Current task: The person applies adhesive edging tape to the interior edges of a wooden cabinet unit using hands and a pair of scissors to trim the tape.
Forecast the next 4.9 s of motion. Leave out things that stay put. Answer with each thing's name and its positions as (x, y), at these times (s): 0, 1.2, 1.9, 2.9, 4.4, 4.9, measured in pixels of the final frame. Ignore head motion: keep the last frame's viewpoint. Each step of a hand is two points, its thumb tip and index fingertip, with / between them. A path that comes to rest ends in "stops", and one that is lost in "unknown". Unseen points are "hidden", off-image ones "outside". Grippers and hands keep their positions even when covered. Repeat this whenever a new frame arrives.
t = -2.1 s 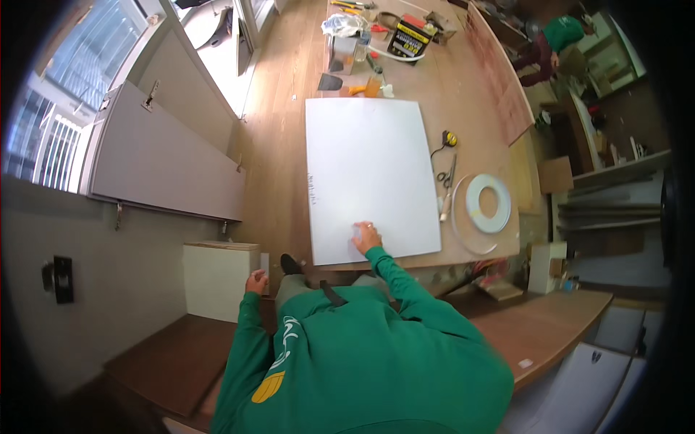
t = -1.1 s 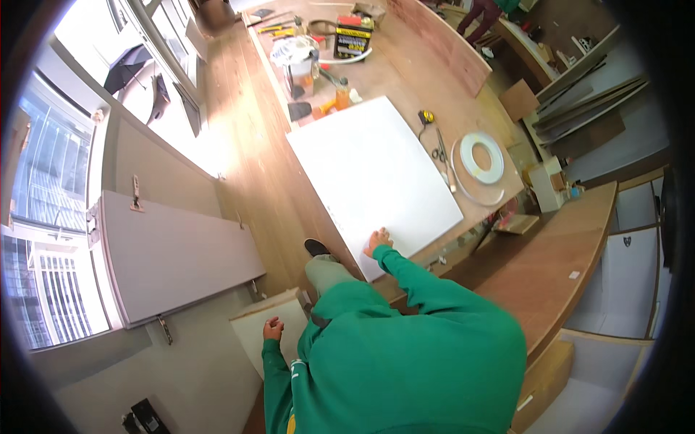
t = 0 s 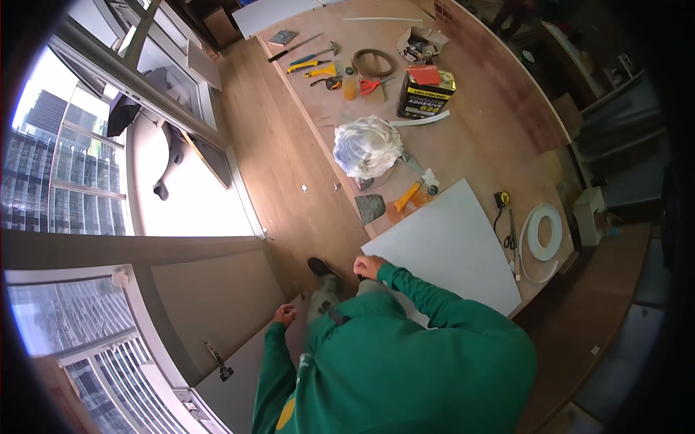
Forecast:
flat metal plane blade with tape-wrapped grip: hidden hidden (427, 70) (443, 32) (355, 341) (402, 404)
left hand: (296, 310)/(293, 305) (219, 176)/(222, 175) (242, 123)/(242, 125) (304, 58)/(310, 56) (360, 319)/(362, 315) (430, 387)/(427, 385)
right hand: (354, 270)/(356, 268) (428, 42)/(429, 44) (437, 59)/(438, 61) (463, 35)/(463, 40) (350, 345)/(354, 337) (401, 407)/(402, 399)

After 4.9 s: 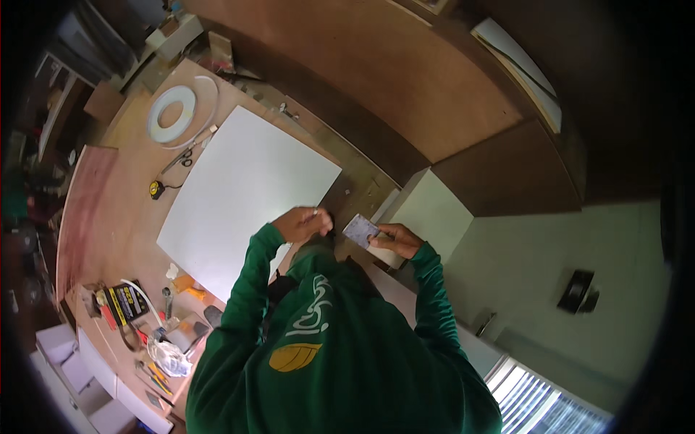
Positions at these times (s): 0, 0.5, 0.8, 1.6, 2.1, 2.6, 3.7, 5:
flat metal plane blade with tape-wrapped grip: (371, 239) (388, 146) (378, 73) outside outside outside outside outside
left hand: (327, 226)/(329, 227) (370, 125)/(365, 131) (359, 64)/(361, 64) outside (219, 9)/(219, 7) (186, 8)/(186, 9) outside outside
right hand: (373, 243)/(367, 238) (381, 144)/(368, 141) (372, 64)/(355, 78) outside outside outside outside outside

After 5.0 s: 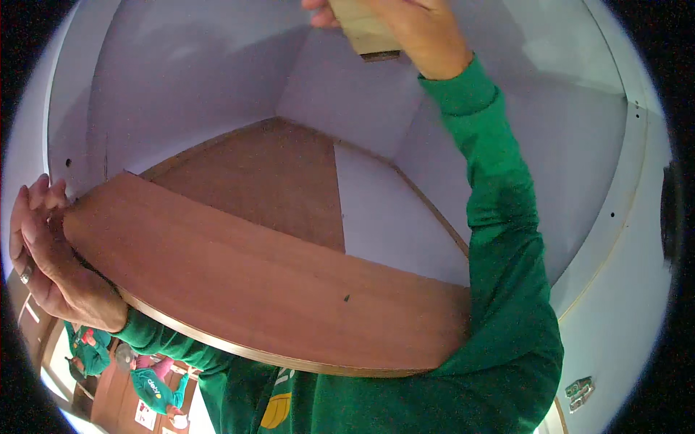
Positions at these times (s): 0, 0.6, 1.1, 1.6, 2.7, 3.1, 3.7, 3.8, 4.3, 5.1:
flat metal plane blade with tape-wrapped grip: (364, 24) outside hidden hidden hidden hidden hidden hidden hidden hidden
left hand: (28, 227)/(27, 191) (74, 149)/(54, 135) (92, 73)/(85, 64) (86, 89)/(87, 89) (53, 198)/(46, 197) (51, 198)/(43, 204) (54, 202)/(42, 210) (55, 197)/(43, 205) stops

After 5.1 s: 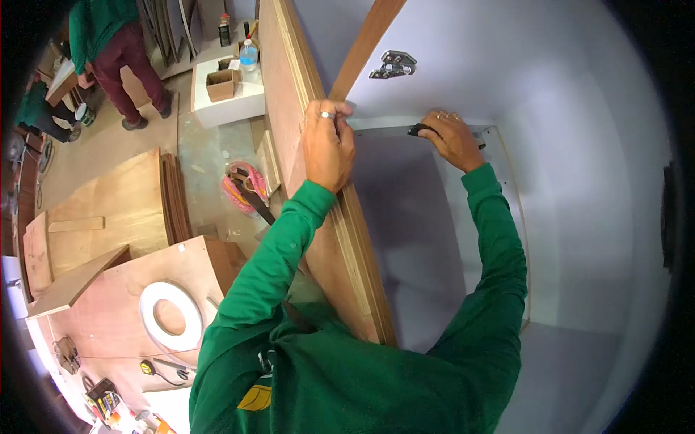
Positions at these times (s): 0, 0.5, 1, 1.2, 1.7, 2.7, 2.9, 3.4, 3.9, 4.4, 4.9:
right hand: (421, 131)/(426, 126) (420, 126)/(425, 121) (413, 125)/(419, 118) (418, 127)/(425, 123) (416, 128)/(421, 122) (410, 129)/(416, 122) (414, 126)/(419, 121) (407, 128)/(412, 122) (405, 128)/(412, 121) (399, 126)/(405, 119) (399, 130)/(405, 124)

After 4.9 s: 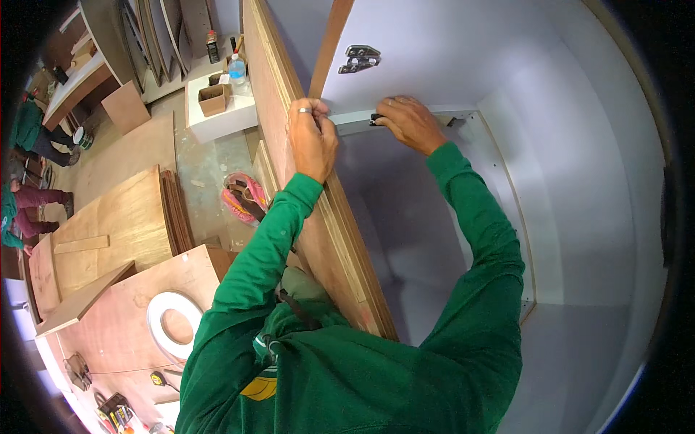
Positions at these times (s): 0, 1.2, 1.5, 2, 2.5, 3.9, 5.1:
flat metal plane blade with tape-wrapped grip: (408, 120) (400, 120) (401, 118) (397, 121) (391, 123) (386, 123) (382, 124)
left hand: (320, 118)/(321, 111) (312, 115)/(314, 108) (309, 117)/(312, 106) stops
right hand: (378, 120)/(383, 114) (373, 118)/(380, 111) (367, 121)/(373, 114) (366, 122)/(372, 114) (366, 120)/(373, 114) (358, 121)/(365, 116) (356, 122)/(363, 113)

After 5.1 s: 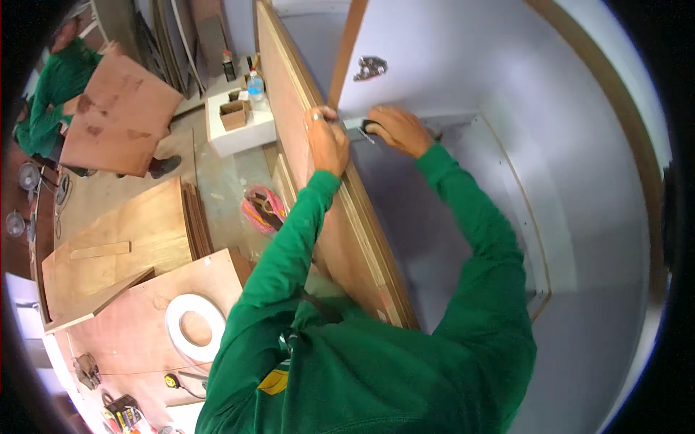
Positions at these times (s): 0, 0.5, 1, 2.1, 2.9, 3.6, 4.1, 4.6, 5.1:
flat metal plane blade with tape-wrapped grip: (397, 130) (433, 196) (433, 144) (389, 128) (386, 127) stops
left hand: (332, 128)/(333, 119) (434, 189)/(420, 184) (390, 165)/(392, 150) (376, 152)/(380, 147) (380, 154)/(384, 149) (379, 150)/(384, 145) (380, 151)/(384, 147) (377, 151)/(378, 149) (388, 154)/(382, 155)
right hand: (375, 128)/(381, 121) (440, 177)/(435, 180) (435, 124)/(431, 131) (386, 129)/(393, 121) (382, 126)/(391, 122) (382, 126)/(393, 123) (376, 129)/(390, 123) stops

